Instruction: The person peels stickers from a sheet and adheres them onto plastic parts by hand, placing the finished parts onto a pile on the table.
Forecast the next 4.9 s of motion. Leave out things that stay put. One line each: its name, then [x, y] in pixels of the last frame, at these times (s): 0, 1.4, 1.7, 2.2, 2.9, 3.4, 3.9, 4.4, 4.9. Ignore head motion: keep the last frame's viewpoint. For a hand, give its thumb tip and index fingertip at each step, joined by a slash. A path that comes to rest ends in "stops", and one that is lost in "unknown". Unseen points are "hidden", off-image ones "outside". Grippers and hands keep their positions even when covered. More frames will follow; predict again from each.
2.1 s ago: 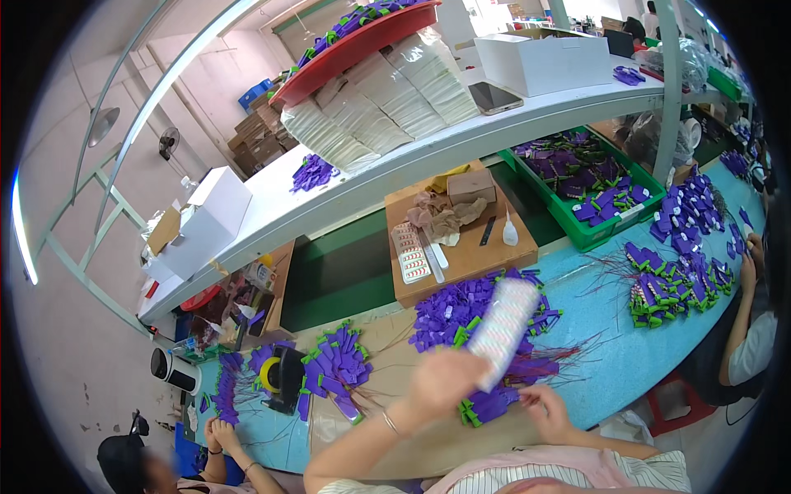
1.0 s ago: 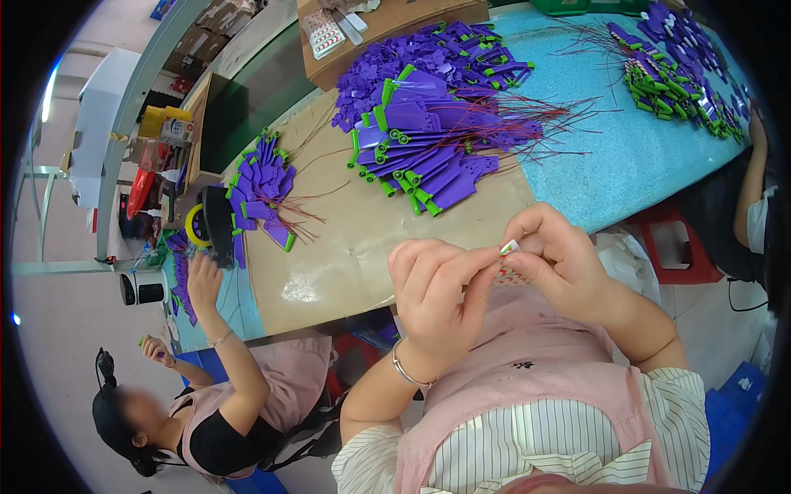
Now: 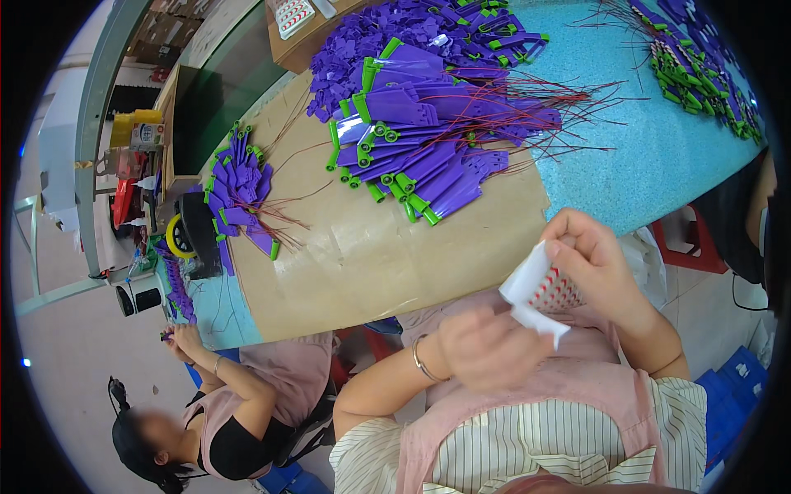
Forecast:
red and white sticker sheet: [544, 287] [576, 320] [576, 321] [576, 319] [576, 319] [559, 327] [575, 323] [563, 322] [572, 287]
purple plastic wing with green tip: hidden [542, 271] [545, 272] [548, 272] [547, 272] [543, 277] [538, 283] [548, 266] [518, 216]
red and white striped sticker: hidden [499, 265] [523, 275] [526, 278] [525, 277] [507, 288] [519, 290] [530, 291] [532, 228]
left hand: [525, 339]/[549, 336] [493, 252]/[485, 242] [512, 267]/[505, 254] [515, 270]/[508, 257] [513, 268]/[505, 257] [531, 272]/[524, 238] [533, 295]/[512, 275] [530, 285]/[528, 255] [544, 295]/[548, 279]
right hand: [547, 248]/[545, 249] [552, 260]/[538, 265] [551, 260]/[537, 266] [552, 262]/[539, 268] [553, 262]/[542, 270] [546, 292]/[532, 277] [564, 291]/[558, 263] [568, 288]/[567, 274] [574, 234]/[591, 177]

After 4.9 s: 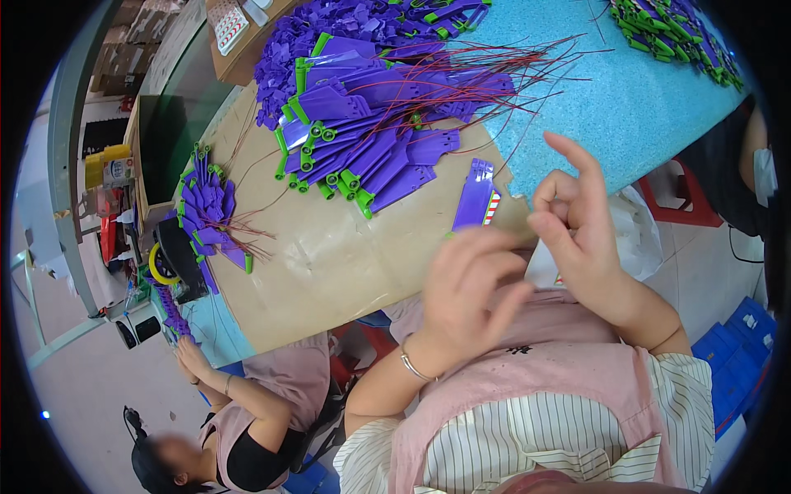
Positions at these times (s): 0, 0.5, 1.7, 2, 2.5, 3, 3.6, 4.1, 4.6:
red and white sticker sheet: [545, 268] [509, 260] [557, 293] [567, 302] [567, 301] [556, 316] [562, 309] [577, 289] [499, 249]
purple plastic wing with green tip: hidden hidden [495, 240] [501, 251] [506, 249] [503, 254] [493, 257] [498, 226] [474, 192]
red and white striped sticker: hidden [491, 258] [472, 251] [468, 249] [482, 256] [467, 266] [493, 254] [512, 245] [490, 204]
left hand: [516, 279]/[517, 262] [497, 266]/[491, 247] [462, 261]/[449, 232] [457, 246]/[455, 234] [469, 257]/[461, 243] [482, 259]/[466, 218] [501, 276]/[475, 243] [497, 282]/[484, 236] [457, 256]/[444, 230]
right hand: [539, 210]/[553, 143] [514, 249]/[513, 232] [518, 235]/[502, 241] [521, 232]/[509, 253] [517, 230]/[507, 254] [516, 260]/[505, 267] [525, 263]/[522, 228] [548, 213]/[539, 150] [511, 237]/[509, 206]

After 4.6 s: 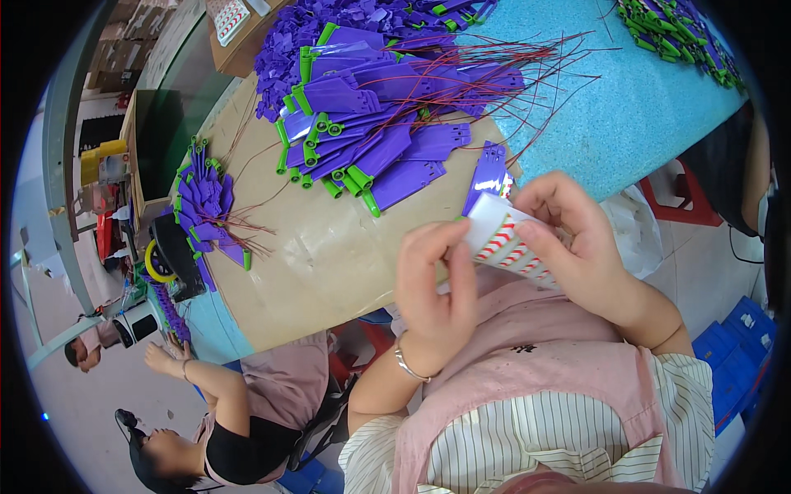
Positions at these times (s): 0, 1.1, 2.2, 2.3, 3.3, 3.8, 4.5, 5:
red and white sticker sheet: [513, 245] [568, 290] [568, 308] [568, 309] [553, 319] [569, 307] [574, 277] [509, 254]
purple plastic wing with green tip: hidden hidden [523, 259] [521, 260] [518, 257] [508, 270] [489, 185] [488, 186]
red and white striped sticker: hidden [352, 127] [488, 263] [493, 264] [475, 278] [490, 242] [505, 201] [507, 197]
left hand: [468, 251]/[456, 224] [377, 171]/[357, 126] [475, 258]/[474, 245] [478, 260]/[476, 246] [495, 261]/[481, 218] [508, 287]/[478, 256] [499, 250]/[487, 208] [497, 258]/[490, 240]
right hand: [526, 232]/[523, 200] [547, 217]/[537, 237] [531, 248]/[519, 259] [529, 249]/[517, 260] [521, 275]/[504, 271] [540, 274]/[529, 238] [549, 212]/[554, 142] [520, 255]/[528, 248]

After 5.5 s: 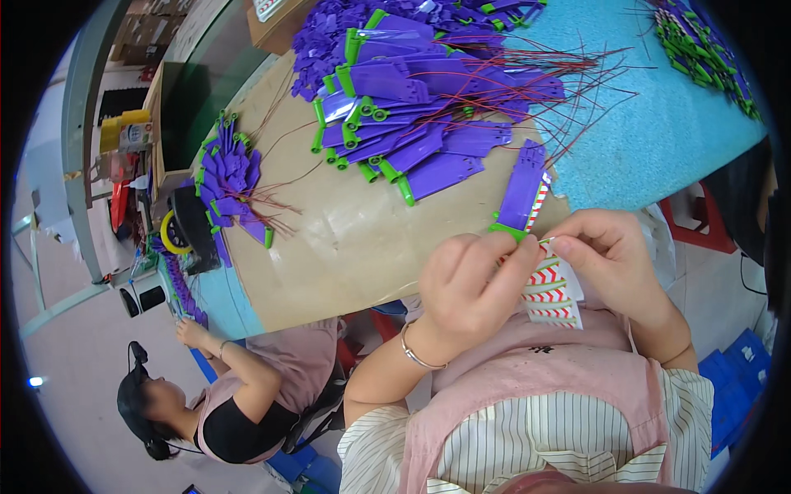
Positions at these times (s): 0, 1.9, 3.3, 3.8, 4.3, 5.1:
red and white sticker sheet: [551, 290] [594, 308] [605, 288] [542, 264] [551, 282] [607, 310]
purple plastic wing with green tip: hidden [548, 257] [529, 208] [515, 200] stops
purple plastic wing with green tip: [441, 174] [441, 174] [441, 174] [441, 174] [441, 174] [445, 193]
red and white striped sticker: [541, 248] [523, 263] [545, 228] [533, 206] stops
red and white striped sticker: hidden hidden hidden [535, 266] [533, 265] [405, 150]
left hand: [521, 255]/[529, 244] [507, 264]/[495, 249] [536, 266]/[528, 216] [514, 262]/[515, 237] [536, 272]/[523, 255] [444, 214]/[407, 163]
right hand: [557, 247]/[549, 247] [562, 244]/[561, 267] [594, 219]/[590, 158] [559, 262]/[557, 243] [560, 262]/[554, 259] [571, 250]/[553, 252]

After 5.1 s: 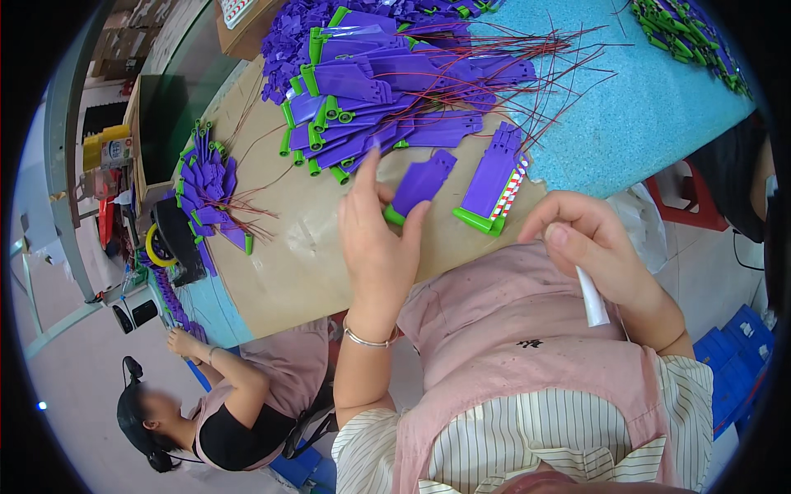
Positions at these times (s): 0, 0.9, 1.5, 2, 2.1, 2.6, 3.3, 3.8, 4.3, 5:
red and white sticker sheet: [592, 298] [566, 304] [631, 316] [585, 300] [585, 300] [578, 306] [576, 303] [579, 313] [575, 301] [539, 267]
purple plastic wing with green tip: [419, 186] [516, 289] [567, 305] [539, 239] [537, 242] [530, 247] [536, 239] [538, 246] [537, 235] [479, 163]
red and white striped sticker: [374, 146] [512, 188] [546, 222] [489, 238] [495, 247] [506, 242] [506, 238] [516, 254] [537, 265] [500, 171]
left hand: [418, 208]/[376, 158] [512, 259]/[495, 210] [531, 302]/[521, 218] [473, 261]/[464, 232] [479, 256]/[477, 240] [495, 256]/[486, 241] [497, 255]/[485, 229] [498, 271]/[486, 245] [517, 279]/[509, 246] [528, 282]/[523, 250]
right hand: [549, 237]/[531, 240] [529, 272]/[520, 263] [637, 249]/[594, 271] [557, 225]/[539, 249] [553, 224]/[540, 254] [543, 229]/[534, 259] [547, 237]/[540, 262] [577, 258]/[558, 240] [564, 254]/[563, 219] [541, 236]/[532, 219]

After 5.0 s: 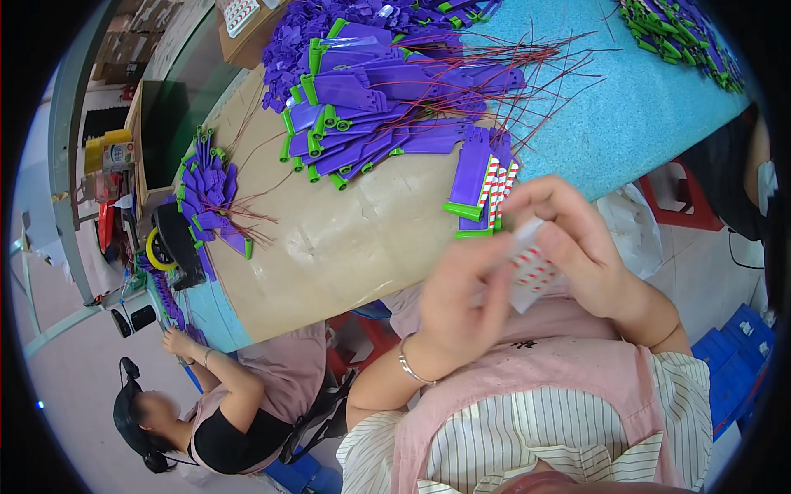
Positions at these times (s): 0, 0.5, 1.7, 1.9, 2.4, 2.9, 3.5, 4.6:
red and white sticker sheet: [529, 266] [504, 254] [556, 284] [554, 290] [559, 292] [559, 296] [533, 309] [576, 274]
purple plastic wing with green tip: hidden hidden [312, 123] [476, 216] [498, 225] [500, 229] [499, 246] [484, 204]
red and white striped sticker: hidden [491, 247] hidden hidden [457, 236] [467, 240] [451, 267] [502, 223]
left hand: [519, 282]/[513, 249] [493, 257]/[485, 242] [314, 148]/[270, 119] [452, 232]/[412, 172] [446, 235]/[444, 222] [457, 241]/[449, 228] [484, 247]/[458, 197] [497, 257]/[479, 200]
right hand: [529, 235]/[520, 220] [509, 249]/[502, 241] [503, 215]/[477, 216] [510, 223]/[488, 221] [517, 223]/[522, 249] [514, 231]/[522, 257] [510, 267]/[514, 280] [546, 195]/[540, 129]

